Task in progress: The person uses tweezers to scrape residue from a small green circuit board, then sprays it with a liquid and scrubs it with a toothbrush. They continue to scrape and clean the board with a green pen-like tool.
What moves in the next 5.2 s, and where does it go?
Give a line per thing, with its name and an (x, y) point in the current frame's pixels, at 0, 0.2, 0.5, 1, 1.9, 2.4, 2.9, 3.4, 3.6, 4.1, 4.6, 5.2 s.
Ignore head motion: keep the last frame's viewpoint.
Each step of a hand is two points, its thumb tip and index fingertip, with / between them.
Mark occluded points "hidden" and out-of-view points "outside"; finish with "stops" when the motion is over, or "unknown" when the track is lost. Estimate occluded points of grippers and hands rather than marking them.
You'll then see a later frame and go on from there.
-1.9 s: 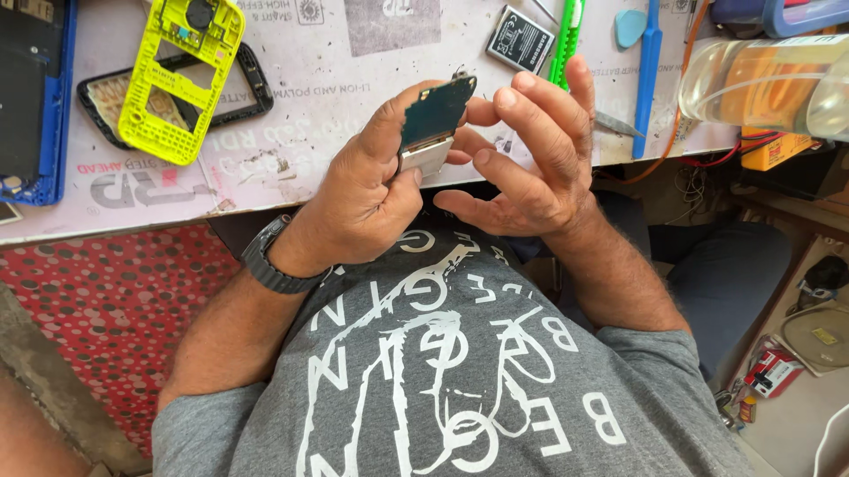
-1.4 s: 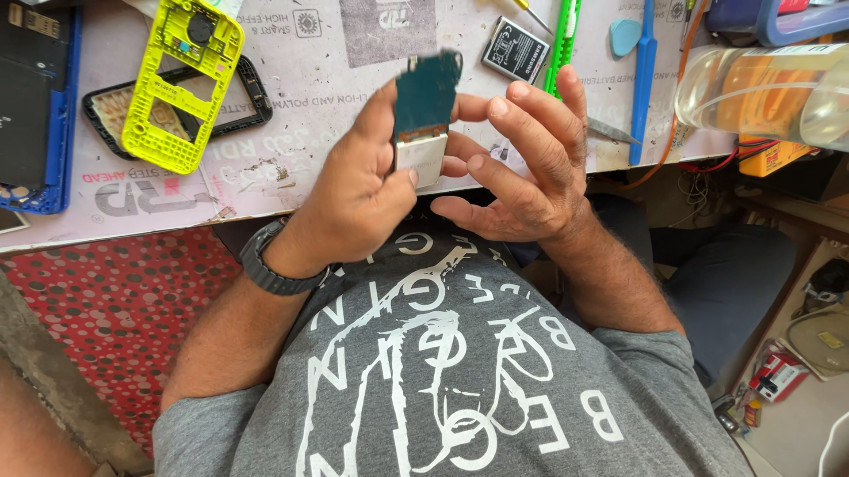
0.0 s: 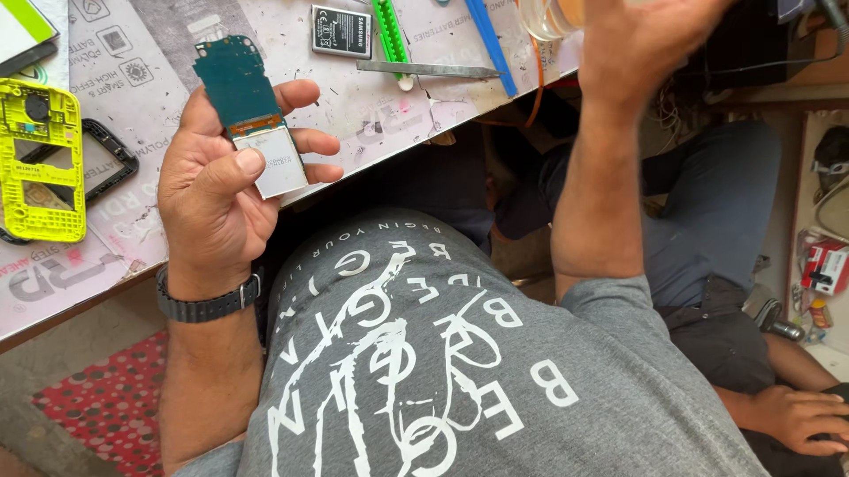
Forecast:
green circuit board with white screen: (248, 113) (252, 112) (259, 135) (281, 179) (297, 196) (303, 194) (308, 194) (309, 191) (308, 191) (318, 189) (321, 188) (304, 186)
clear spray bottle: hidden hidden (479, 199) (373, 210) (365, 219) (366, 213) (373, 217) (371, 214) (394, 208) (378, 214) (380, 212) (573, 51)
left hand: (246, 158)/(253, 84) (250, 157)/(257, 78) (245, 162)/(262, 73) (275, 212)/(282, 123) (289, 209)/(314, 149) (295, 207)/(319, 149) (297, 207)/(322, 147) (303, 208)/(328, 150) (300, 212)/(324, 145) (307, 202)/(334, 145) (311, 199)/(341, 149) (293, 200)/(321, 138)

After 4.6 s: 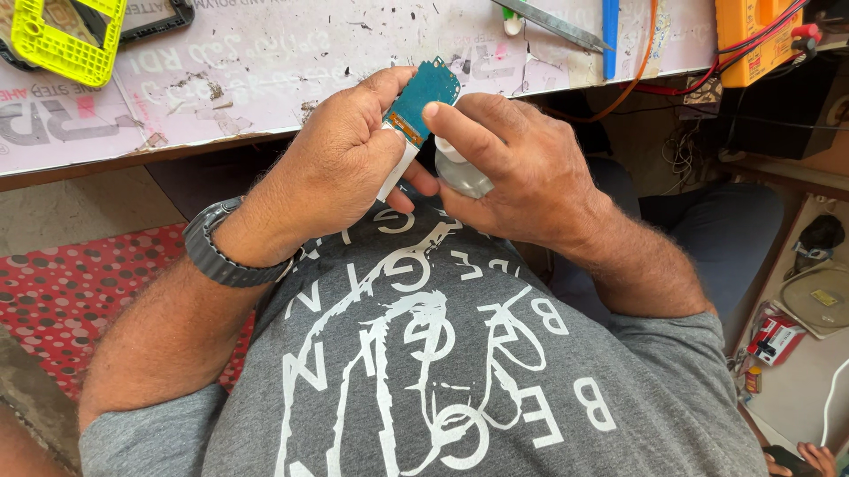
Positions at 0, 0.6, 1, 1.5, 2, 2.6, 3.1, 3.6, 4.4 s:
green circuit board with white screen: (414, 119) (395, 111) (383, 81) (358, 75) (360, 81) (368, 80) (377, 117) (368, 113) (372, 111)
clear spray bottle: (462, 166) (748, 43) outside stops
blue toothbrush: (610, 29) (610, 29) (610, 29) outside (442, 107) (419, 80) (470, 75) (466, 69) (505, 45)
left hand: (404, 128)/(445, 82) (383, 123)/(427, 63) (370, 105)/(409, 40) (346, 108)/(378, 14) (347, 115)/(380, 20) (355, 120)/(394, 26) (360, 160)/(399, 57) (356, 150)/(387, 51) (359, 144)/(388, 51)
right hand: (447, 181)/(437, 108) (673, 58)/outside (748, 10)/outside outside (459, 132)/(439, 75) (437, 117)/(417, 68) (465, 105)/(476, 55) (464, 104)/(468, 55) (510, 67)/(516, 21)

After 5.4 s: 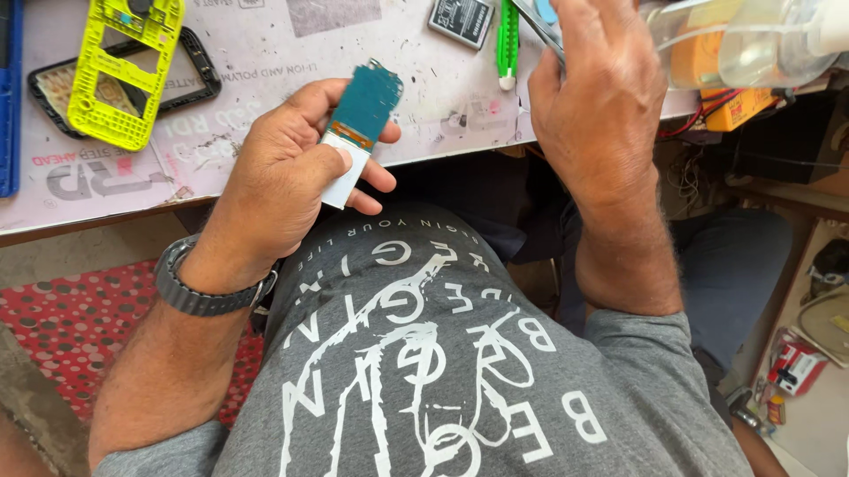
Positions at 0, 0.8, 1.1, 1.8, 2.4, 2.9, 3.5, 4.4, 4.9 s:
green utility knife: (508, 33) (494, 85) (490, 103) (491, 191) (429, 172) stops
left hand: (347, 152)/(378, 93) (350, 155)/(383, 104) (342, 159)/(371, 116) (341, 144)/(365, 110) (342, 123)/(361, 102) stops

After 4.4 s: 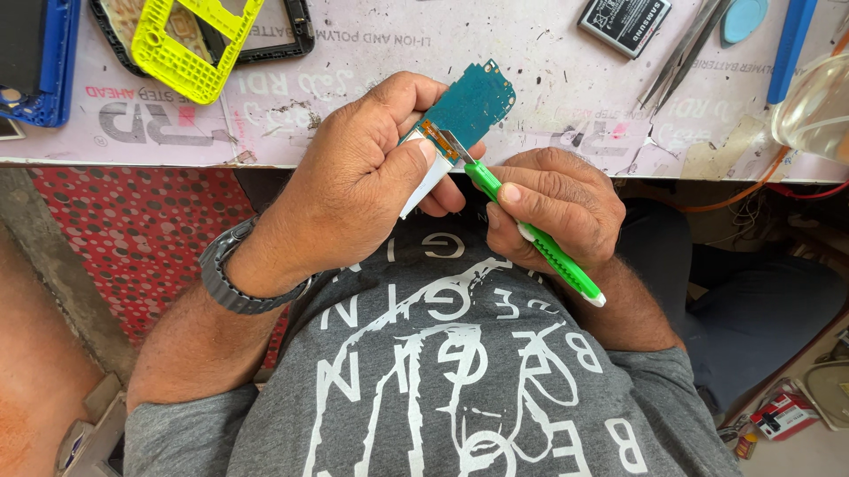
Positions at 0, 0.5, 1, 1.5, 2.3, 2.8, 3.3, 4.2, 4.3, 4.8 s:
right hand: (483, 201)/(503, 180) (483, 196)/(505, 180) (481, 200)/(500, 181) (481, 196)/(500, 182) (481, 199)/(500, 181) (481, 197)/(501, 183) (480, 194)/(501, 184) (474, 197)/(495, 183) (476, 199)/(497, 184) (496, 198)/(516, 192)

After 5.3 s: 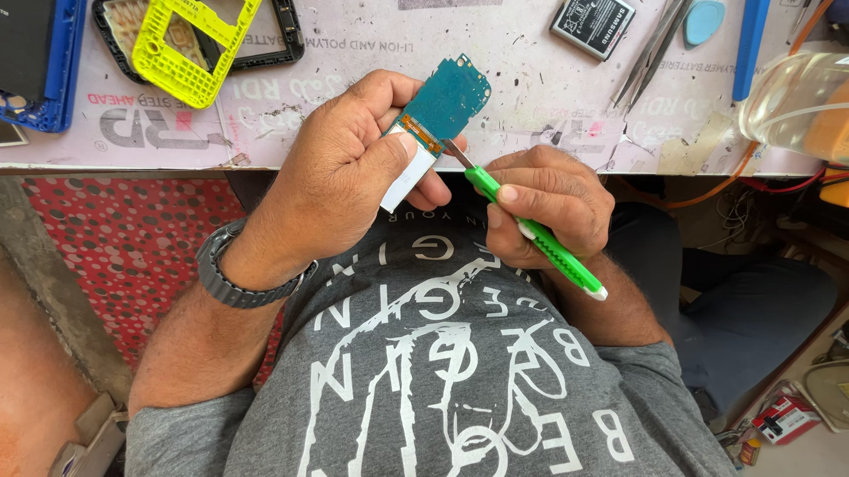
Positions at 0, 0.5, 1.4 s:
green utility knife: (521, 219) (520, 219) (706, 79)
right hand: (486, 194)/(506, 187) (484, 193)/(503, 184) (711, 67)/(713, 17)

